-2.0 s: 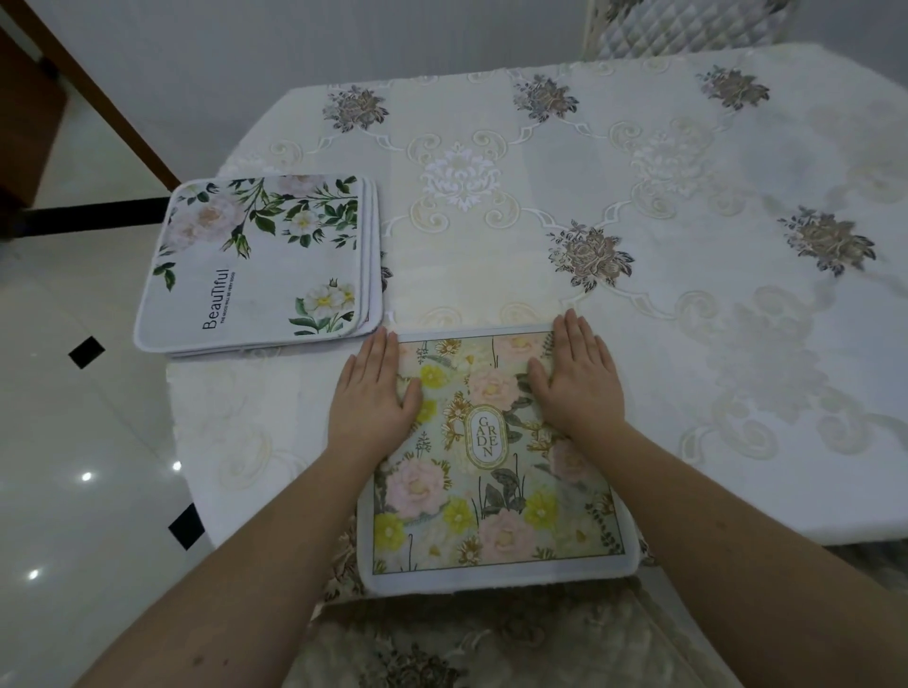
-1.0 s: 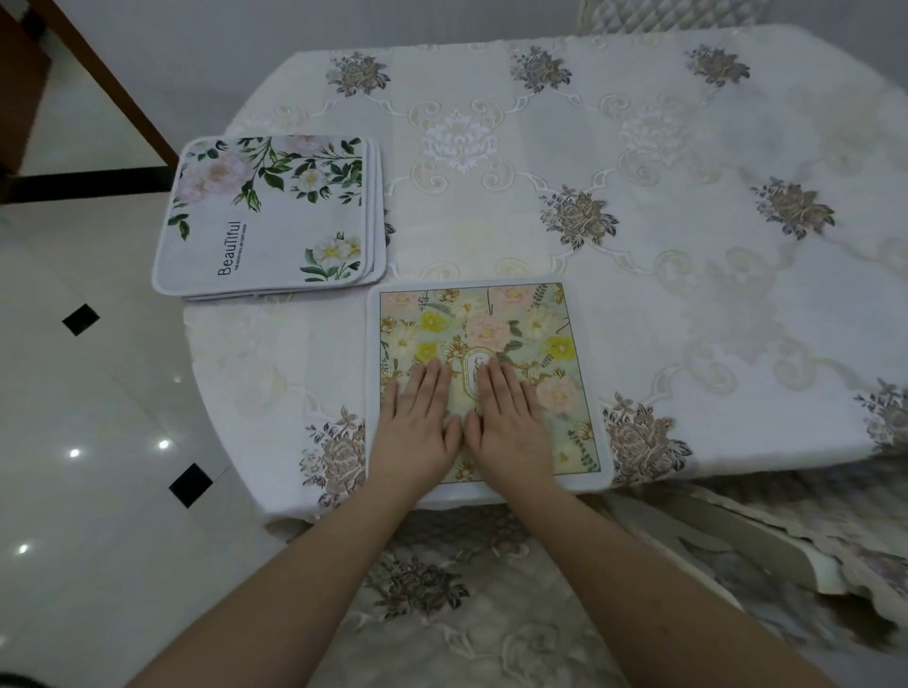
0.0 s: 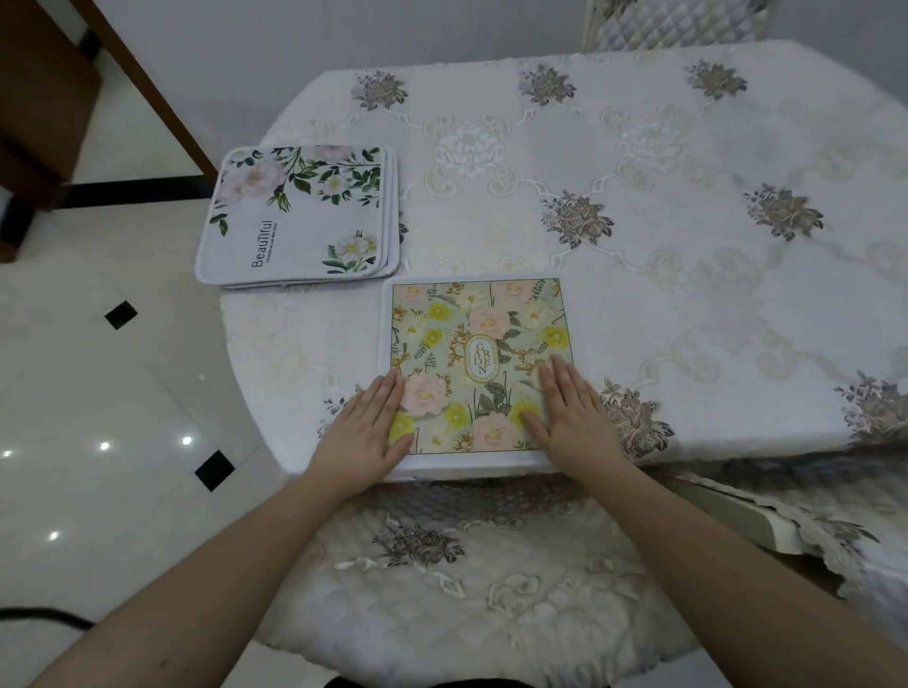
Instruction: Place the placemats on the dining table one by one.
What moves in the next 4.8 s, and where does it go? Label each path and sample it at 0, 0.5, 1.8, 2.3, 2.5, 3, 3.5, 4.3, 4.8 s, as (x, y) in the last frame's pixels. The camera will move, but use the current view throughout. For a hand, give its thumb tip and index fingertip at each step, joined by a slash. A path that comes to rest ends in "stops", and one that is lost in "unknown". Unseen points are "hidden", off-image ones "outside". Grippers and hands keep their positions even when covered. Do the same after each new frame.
left hand: (412, 430)/(399, 377) (415, 409)/(392, 386) outside outside outside outside outside outside (52, 85)/(69, 63)
right hand: (525, 408)/(550, 362) (533, 407)/(551, 376) outside outside outside outside outside (12, 150)/(49, 130) (86, 101)/(122, 87)

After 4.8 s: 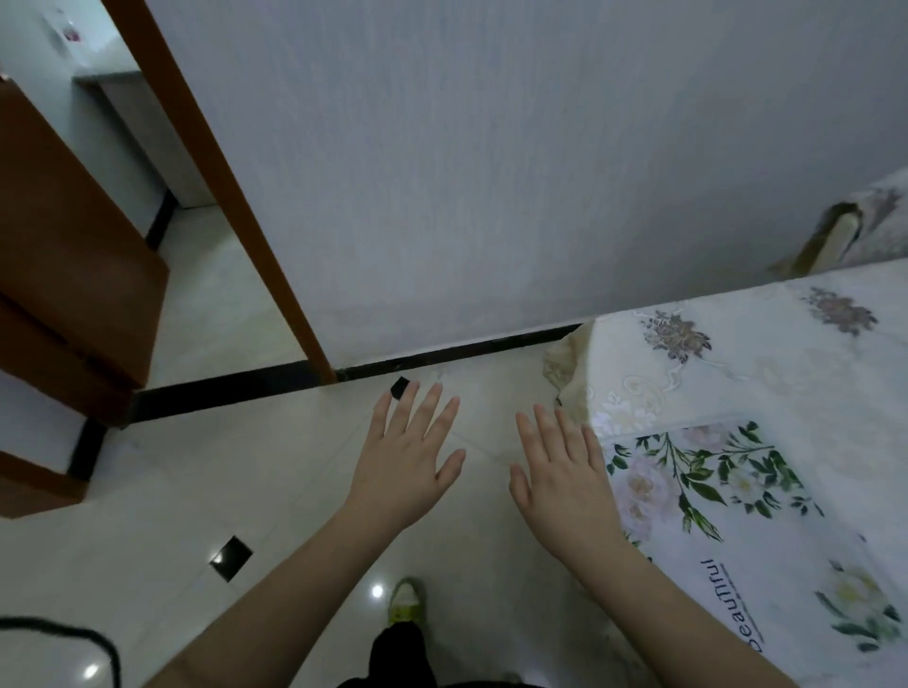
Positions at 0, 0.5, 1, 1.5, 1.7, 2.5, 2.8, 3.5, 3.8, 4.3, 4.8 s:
white "Beautiful" floral placemat: (738, 539) (738, 539) (738, 539) (738, 539) (738, 539) (712, 523) (724, 531) (728, 520) (719, 476) (650, 362) (542, 246)
left hand: (462, 447)/(448, 401) (510, 390)/(525, 356) (642, 443)/(670, 420) (662, 459)/(681, 448) (651, 461)/(676, 452) (666, 458)/(701, 449) (676, 460)/(720, 446) (685, 426)/(715, 409) (668, 380)/(693, 359) (594, 301)/(612, 278) (495, 214)/(505, 192)
right hand: (522, 467)/(530, 426) (550, 430)/(575, 399) (676, 496)/(720, 491) (700, 519)/(743, 537) (699, 532)/(755, 569) (714, 594)/(825, 657) (781, 647)/(864, 684) (790, 626)/(864, 651) (793, 574)/(863, 585) (722, 425)/(776, 416) (593, 277)/(632, 259)

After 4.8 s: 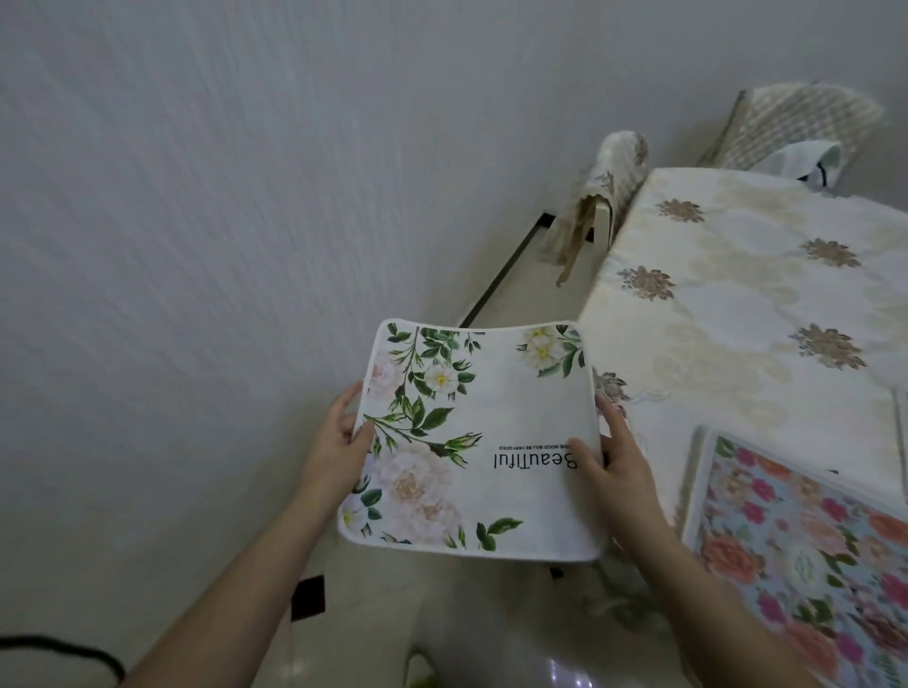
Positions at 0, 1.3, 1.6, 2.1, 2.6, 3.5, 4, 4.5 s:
white "Beautiful" floral placemat: (477, 433) (491, 311) (487, 281) (486, 262) (546, 263) (650, 294) (655, 324) (657, 339)
left hand: (374, 420)/(363, 383) (419, 288)/(417, 266) (424, 257)/(426, 236) (435, 236)/(443, 217) (506, 231)/(516, 216) (647, 251)/(672, 244) (671, 278)/(697, 277) (671, 290)/(697, 291)
right hand: (571, 441)/(590, 393) (558, 322)/(580, 297) (545, 299)/(571, 280) (536, 282)/(565, 266) (591, 289)/(622, 279) (658, 333)/(690, 344) (635, 361)/(657, 385) (641, 379)/(666, 405)

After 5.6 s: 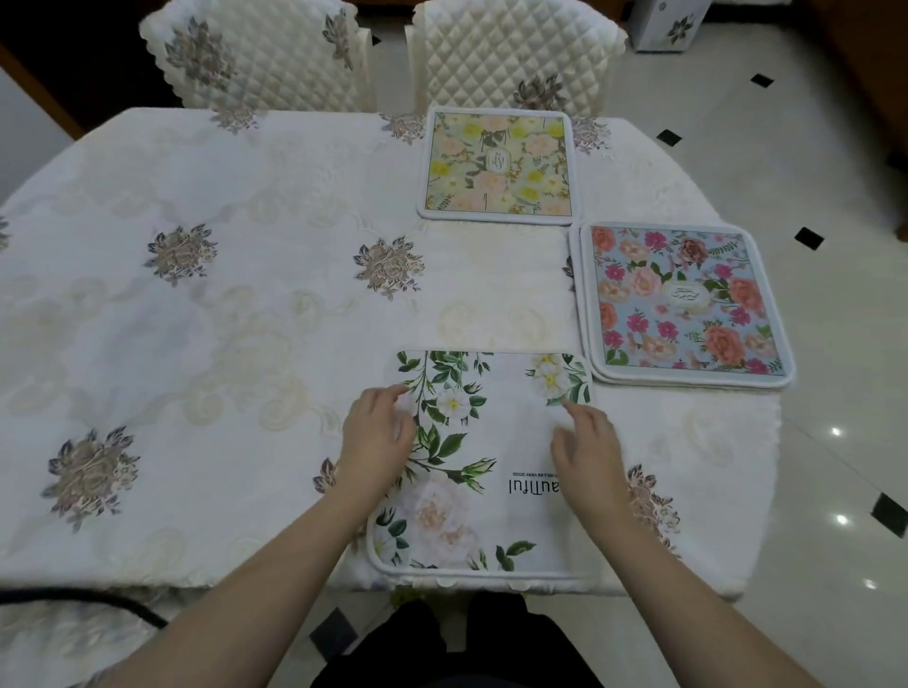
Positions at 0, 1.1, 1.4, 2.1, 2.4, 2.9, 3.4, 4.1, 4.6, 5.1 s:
left hand: (406, 413)/(406, 391) (466, 393)/(466, 351) (435, 384)/(429, 343) (467, 460)/(464, 418) (452, 469)/(451, 420) (423, 466)/(410, 420) (458, 511)/(450, 463) (412, 476)/(392, 427) (500, 411)/(481, 376) (650, 425)/(650, 354)
right hand: (560, 430)/(563, 402) (525, 376)/(542, 341) (527, 377)/(545, 340) (495, 452)/(501, 416) (521, 456)/(534, 413) (546, 477)/(559, 435) (476, 511)/(488, 473) (567, 497)/(574, 453) (606, 456)/(623, 415) (733, 481)/(758, 424)

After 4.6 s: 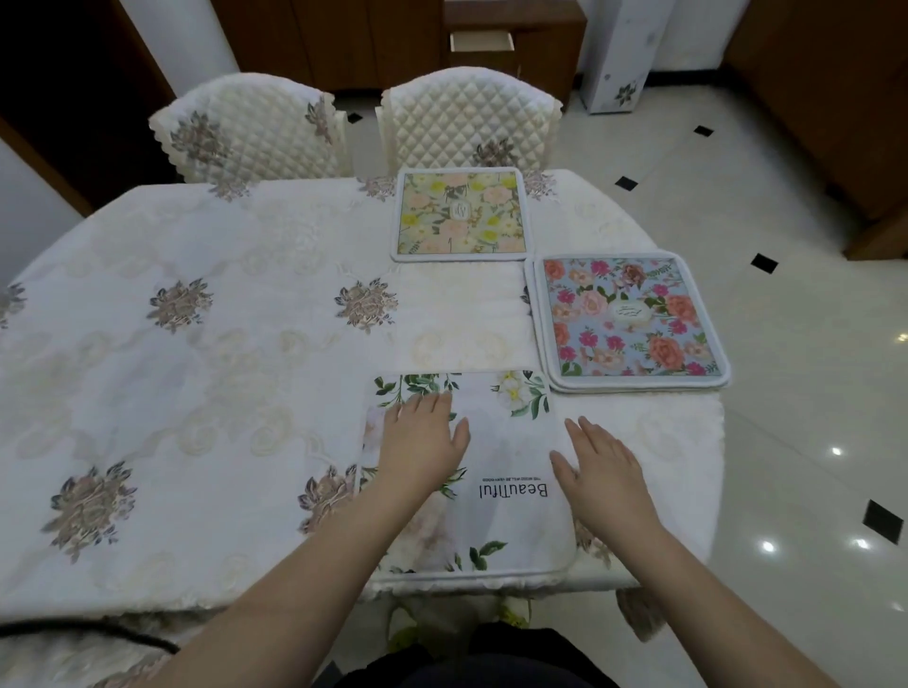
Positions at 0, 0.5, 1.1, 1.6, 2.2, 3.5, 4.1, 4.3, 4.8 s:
left hand: (461, 416)/(445, 388) (576, 408)/(574, 351) (762, 544)/(772, 468) outside outside outside outside outside (854, 235)/(812, 217)
right hand: (556, 449)/(571, 414) (647, 448)/(670, 404) (824, 636)/(890, 596) outside outside outside outside outside outside/(905, 217)

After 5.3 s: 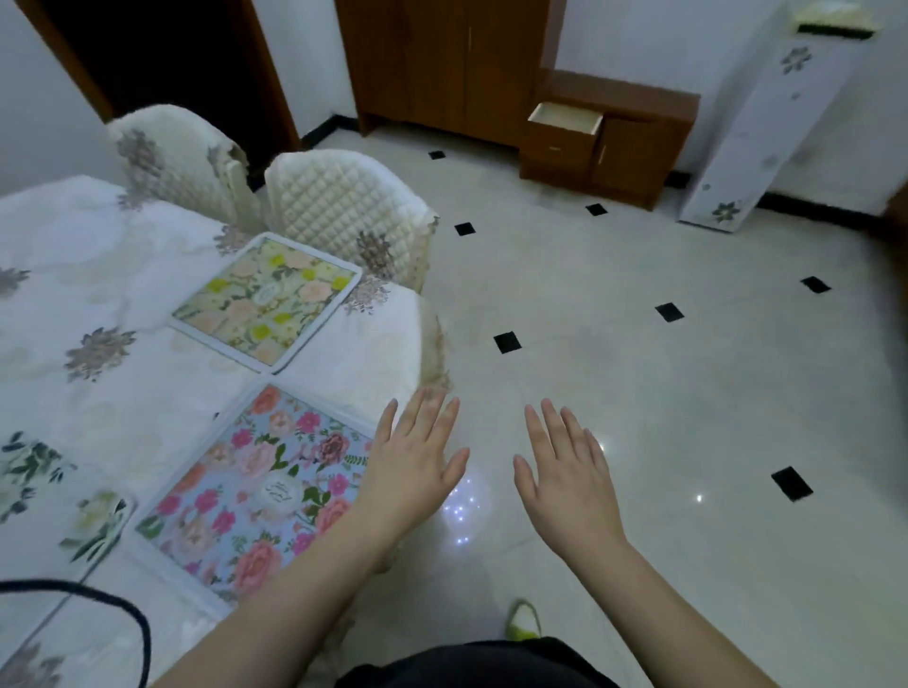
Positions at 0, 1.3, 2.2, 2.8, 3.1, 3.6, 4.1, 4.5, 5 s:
blue placemat with pink roses: (274, 494) (274, 494) (274, 494) (274, 493) (267, 491) (268, 495) (234, 469) (230, 441) (185, 474)
left hand: (461, 448)/(448, 407) (225, 538)/(180, 516) (247, 540)/(199, 558) (227, 549)/(171, 536) (211, 550)/(146, 530) (193, 560)/(135, 554) (133, 540)/(61, 522) (120, 517)/(54, 495) (75, 594)/outside
right hand: (525, 460)/(537, 422) (286, 441)/(284, 403) (315, 453)/(301, 410) (305, 441)/(302, 400) (295, 412)/(292, 386) (304, 431)/(297, 389) (298, 405)/(290, 363) (296, 376)/(288, 331) (247, 383)/(223, 339)

